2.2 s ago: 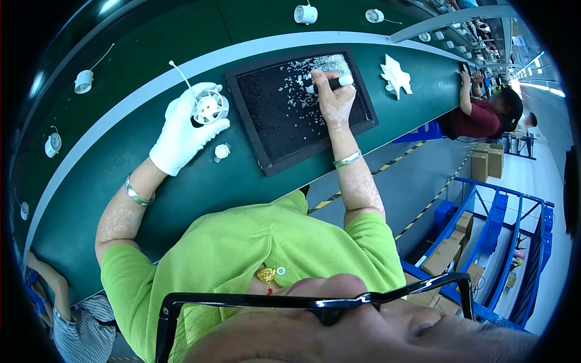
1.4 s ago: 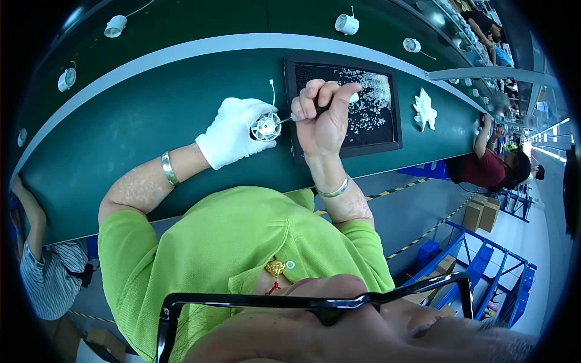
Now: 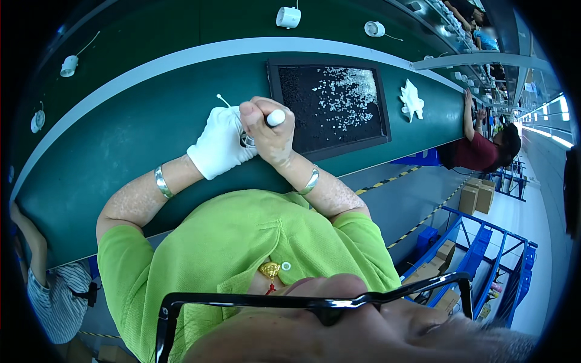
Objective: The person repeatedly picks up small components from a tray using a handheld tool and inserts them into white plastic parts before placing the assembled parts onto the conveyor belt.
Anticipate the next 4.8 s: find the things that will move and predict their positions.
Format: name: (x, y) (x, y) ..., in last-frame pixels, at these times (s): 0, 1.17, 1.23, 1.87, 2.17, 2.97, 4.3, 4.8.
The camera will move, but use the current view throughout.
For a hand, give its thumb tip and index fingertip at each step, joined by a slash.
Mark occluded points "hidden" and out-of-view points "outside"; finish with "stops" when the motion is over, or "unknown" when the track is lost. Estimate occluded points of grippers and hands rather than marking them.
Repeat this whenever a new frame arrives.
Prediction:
black and white handheld tool: (265, 124) (359, 101) (359, 101) (358, 100) (355, 101) (366, 101) (384, 106) (383, 106)
white plastic housing with wire: (251, 135) (92, 64) stops
left hand: (257, 142)/(255, 125) (247, 71)/(239, 46) (248, 71)/(241, 46) (248, 76)/(245, 49) (247, 76)/(244, 50) (247, 77)/(245, 51) (248, 80)/(247, 60) (247, 81)/(247, 61)
right hand: (250, 105)/(253, 123) (350, 86)/(348, 93) (350, 86)/(348, 93) (346, 87)/(347, 94) (340, 86)/(344, 93) (363, 86)/(357, 92) (407, 108)/(385, 99) (406, 108)/(384, 98)

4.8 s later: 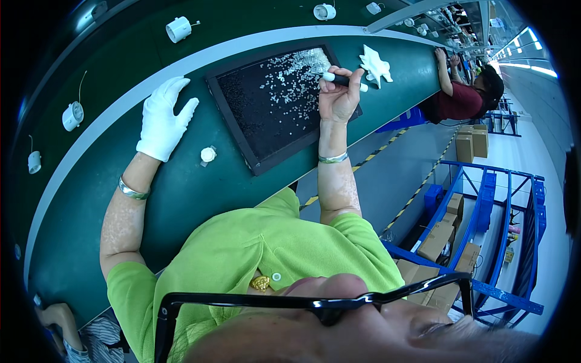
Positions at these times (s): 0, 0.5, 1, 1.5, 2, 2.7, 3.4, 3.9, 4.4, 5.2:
left hand: (192, 101)/(186, 82) (193, 101)/(187, 81) (191, 100)/(188, 82) (190, 95)/(176, 65) (190, 97)/(177, 66) (192, 100)/(185, 72) unknown

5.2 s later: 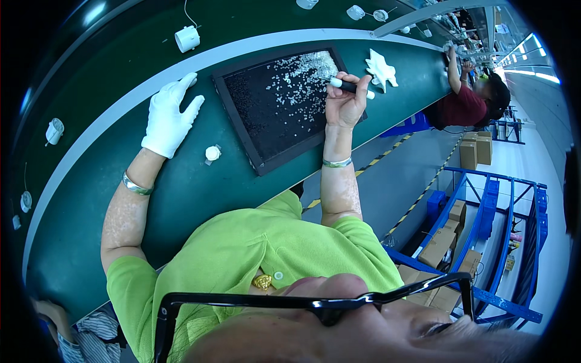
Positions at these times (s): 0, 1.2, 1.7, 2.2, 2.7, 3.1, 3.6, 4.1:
black and white handheld tool: (350, 87) (352, 91) (359, 87) (289, 110) (255, 112) (247, 119) (236, 131) (227, 139)
white plastic housing with wire: (307, 2) outside (176, 144) (204, 160) (203, 158) (202, 157) (198, 160) (199, 152)
left hand: (196, 99)/(195, 76) (284, 6)/outside (206, 146)/(190, 113) (229, 163)/(222, 131) (233, 161)/(223, 128) (232, 161)/(222, 129) (229, 156)/(219, 135) (226, 155)/(217, 144)
right hand: (375, 82)/(349, 79) (376, 87)/(354, 83) (388, 87)/(360, 80) (338, 87)/(282, 108) (286, 75)/(258, 101) (264, 87)/(243, 112) (227, 114)/(228, 134) (201, 125)/(211, 143)

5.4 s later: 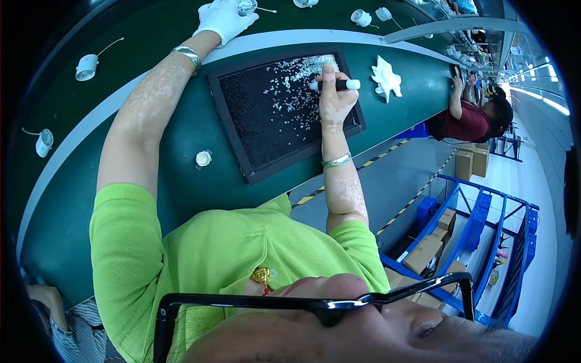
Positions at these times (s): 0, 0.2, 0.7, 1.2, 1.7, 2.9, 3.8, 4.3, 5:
black and white handheld tool: (335, 85) (333, 84) (335, 86) (335, 85) (345, 90) (232, 149) (318, 111) (332, 90) (328, 89)
white plastic housing with wire: (245, 6) (238, 7) (193, 83) (176, 121) (189, 168) (183, 184) (153, 120) (106, 113) (55, 109)
left hand: (255, 16)/outside (248, 15)/(239, 2) (199, 93)/(197, 59) (184, 130)/(181, 94) (201, 172)/(203, 132) (219, 166)/(212, 146) (177, 109)/(158, 75) (102, 47)/(69, 50) (185, 76)/(172, 54)
right hand: (327, 67)/(322, 79) (325, 66)/(319, 78) (326, 68)/(321, 79) (324, 67)/(322, 83) (366, 73)/(336, 82) (235, 139)/(226, 153) (372, 98)/(314, 108) (322, 72)/(316, 84) (312, 73)/(314, 81)

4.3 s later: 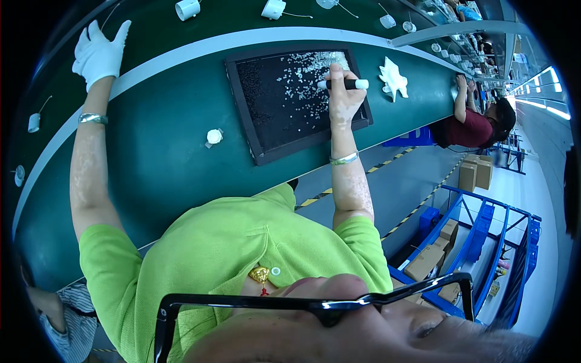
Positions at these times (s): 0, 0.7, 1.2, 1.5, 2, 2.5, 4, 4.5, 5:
black and white handheld tool: (343, 84) (339, 83) (340, 88) (336, 87) (348, 86) (356, 91) (302, 101) (256, 105) (248, 111)
white plastic housing with wire: (138, 69) (85, 58) (85, 58) (85, 58) (85, 58) (85, 58) (85, 58) hidden hidden
white plastic housing with wire: (327, 2) (327, 2) (327, 2) (327, 2) (327, 2) (327, 2) (204, 143) stops
left hand: (128, 24)/(96, 22) (206, 60)/(195, 38) (207, 61)/(196, 38) unknown
right hand: (335, 66)/(329, 78) (326, 66)/(327, 75) (329, 70)/(326, 81) (325, 71)/(322, 80) (351, 68)/(337, 80) (372, 78)/(350, 86) (354, 83)/(299, 96) (282, 71)/(257, 98) (263, 83)/(246, 107)

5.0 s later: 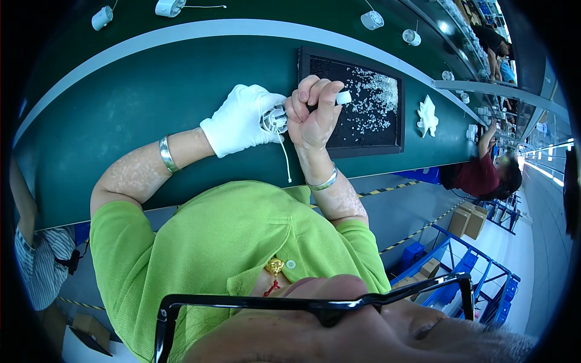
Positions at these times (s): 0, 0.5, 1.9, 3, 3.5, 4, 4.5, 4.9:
black and white handheld tool: (317, 105) (287, 120) (384, 106) (383, 107) (378, 109) (324, 111) (302, 117) (289, 123)
white plastic housing with wire: (275, 119) (272, 115) outside stops
white plastic housing with wire: (371, 20) (371, 20) hidden (320, 63) (281, 117) (278, 117) (274, 120) (268, 118)
left hand: (277, 138)/(283, 104) (274, 132)/(271, 117) (343, 15)/outside (285, 85)/(298, 47) (264, 137)/(282, 104) (274, 135)/(283, 104) (268, 132)/(276, 110) (268, 127)/(267, 115)
right hand: (342, 85)/(314, 101) (263, 101)/(272, 115) (378, 88)/(372, 95) (375, 89)/(372, 96) (420, 111)/(374, 104) (362, 96)/(321, 106) (302, 104)/(287, 120) (271, 97)/(273, 113)

